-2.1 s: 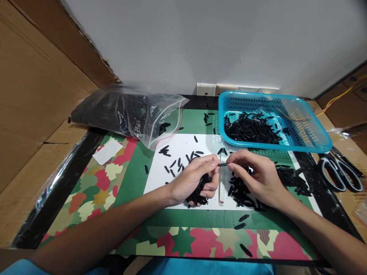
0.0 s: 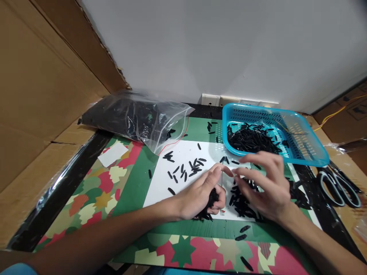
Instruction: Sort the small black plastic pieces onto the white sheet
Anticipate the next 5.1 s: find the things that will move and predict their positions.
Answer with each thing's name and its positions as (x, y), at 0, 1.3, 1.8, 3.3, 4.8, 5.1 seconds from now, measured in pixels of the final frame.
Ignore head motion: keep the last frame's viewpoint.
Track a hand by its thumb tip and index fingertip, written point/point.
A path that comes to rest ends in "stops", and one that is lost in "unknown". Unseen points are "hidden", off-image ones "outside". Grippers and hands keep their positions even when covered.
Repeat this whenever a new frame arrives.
handful of small black plastic pieces: (211, 200) (204, 197) stops
left hand: (219, 165)/(231, 178) (222, 168)/(218, 181) (223, 169)/(217, 180) (223, 169)/(219, 185) (224, 169)/(221, 182) (224, 169)/(219, 180)
right hand: (239, 174)/(236, 171) (234, 175)/(231, 175) (235, 175)/(230, 174) (236, 178)/(232, 177) (236, 186)/(232, 183) (234, 179)/(231, 177)

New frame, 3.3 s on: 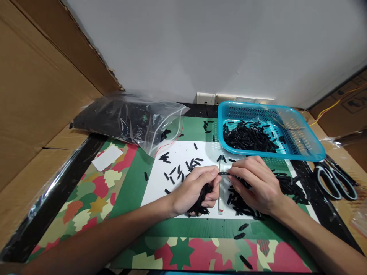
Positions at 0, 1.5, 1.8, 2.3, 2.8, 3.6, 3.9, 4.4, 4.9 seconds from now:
left hand: (219, 169)/(215, 186) (220, 169)/(217, 182) (220, 169)/(215, 180) (220, 171)/(214, 181) (220, 171)/(214, 180) (216, 167)/(217, 180) (218, 167)/(221, 179) (222, 172)/(224, 183) (221, 169)/(222, 177)
right hand: (233, 177)/(228, 176) (232, 185)/(228, 183) (230, 179)/(227, 177) (231, 176)/(228, 176) (232, 177)/(228, 178) (268, 144)/(268, 131) (230, 183)/(223, 176) (214, 200)/(217, 206) (221, 188)/(219, 191)

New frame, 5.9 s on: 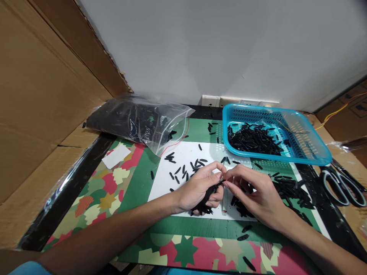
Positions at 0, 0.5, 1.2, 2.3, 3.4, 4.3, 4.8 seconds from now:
handful of small black plastic pieces: (206, 198) (206, 197) (206, 196) (205, 197) (204, 196) (202, 194) (202, 189)
small black plastic piece: (221, 182) (221, 181) (225, 176) (226, 178) (226, 174) (225, 171) hidden
left hand: (225, 172)/(223, 179) (225, 172)/(224, 177) (225, 171)/(222, 174) (225, 172)/(219, 182) (224, 170)/(219, 176) (222, 170)/(217, 174) (221, 162)/(221, 168)
right hand: (227, 184)/(224, 183) (227, 182)/(222, 183) (232, 182)/(227, 182) (233, 182)/(230, 178) (232, 176)/(231, 178) (232, 175)/(228, 175) (257, 153)/(252, 152)

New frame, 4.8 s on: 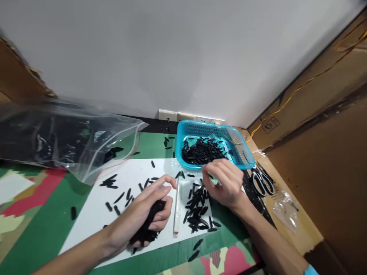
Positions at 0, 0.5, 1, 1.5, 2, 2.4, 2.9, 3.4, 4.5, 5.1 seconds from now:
handful of small black plastic pieces: (149, 224) (153, 228) (156, 231) (153, 232) (150, 233) (151, 232) (149, 234) (152, 242) (148, 231) (148, 227)
left hand: (173, 185)/(174, 191) (163, 183)/(182, 188) (167, 188)/(182, 195) (175, 192)/(169, 210) (176, 194)/(168, 209) (175, 193)/(169, 209) (171, 191)/(170, 209) (174, 193)/(175, 210) (174, 194)/(169, 207) (174, 192)/(169, 202)
right hand: (206, 171)/(201, 171) (169, 217)/(159, 212) (170, 219)/(166, 221) (183, 199)/(180, 198) (184, 199)/(181, 197) (189, 194)/(184, 194) (202, 182)/(198, 180) (166, 235)/(164, 235) (185, 199)/(179, 203) (184, 196)/(182, 194)

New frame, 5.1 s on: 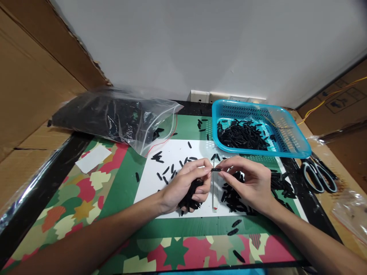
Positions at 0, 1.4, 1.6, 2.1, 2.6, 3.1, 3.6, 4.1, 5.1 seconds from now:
handful of small black plastic pieces: (191, 193) (190, 193) (190, 193) (190, 195) (189, 193) (187, 192) (190, 195) (191, 196) (197, 200)
small black plastic piece: hidden hidden hidden hidden hidden (204, 187) (215, 173) (215, 173) hidden
left hand: (213, 168)/(207, 176) (211, 168)/(206, 176) (211, 167)/(207, 176) (212, 167)/(208, 178) (208, 160)/(204, 175) (204, 154)/(200, 171) (211, 165)/(205, 183) (211, 165)/(207, 182) (210, 164)/(215, 180)
right hand: (222, 173)/(220, 170) (221, 173)/(219, 173) (221, 174)/(219, 174) (229, 172)/(227, 174) (223, 180)/(220, 182) (213, 190)/(210, 193) (224, 178)/(223, 179) (224, 175)/(222, 177) (209, 193)/(201, 191)

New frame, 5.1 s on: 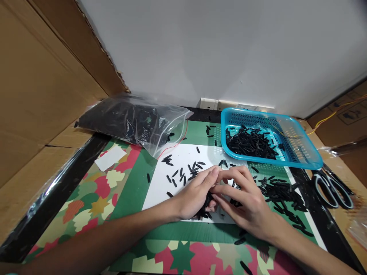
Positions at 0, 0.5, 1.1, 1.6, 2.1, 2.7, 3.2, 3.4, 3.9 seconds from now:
left hand: (220, 168)/(224, 184) (218, 167)/(225, 186) (231, 187)/(229, 192) (226, 179)/(220, 191) (221, 171)/(218, 187) (219, 167)/(222, 189) (219, 169)/(223, 191) stops
right hand: (218, 197)/(210, 194) (219, 193)/(215, 196) (228, 176)/(229, 181) (228, 175)/(223, 173) (227, 179)/(225, 176) (250, 168)/(245, 163) (212, 208)/(211, 204) (215, 209)/(210, 205) (211, 211)/(210, 206)

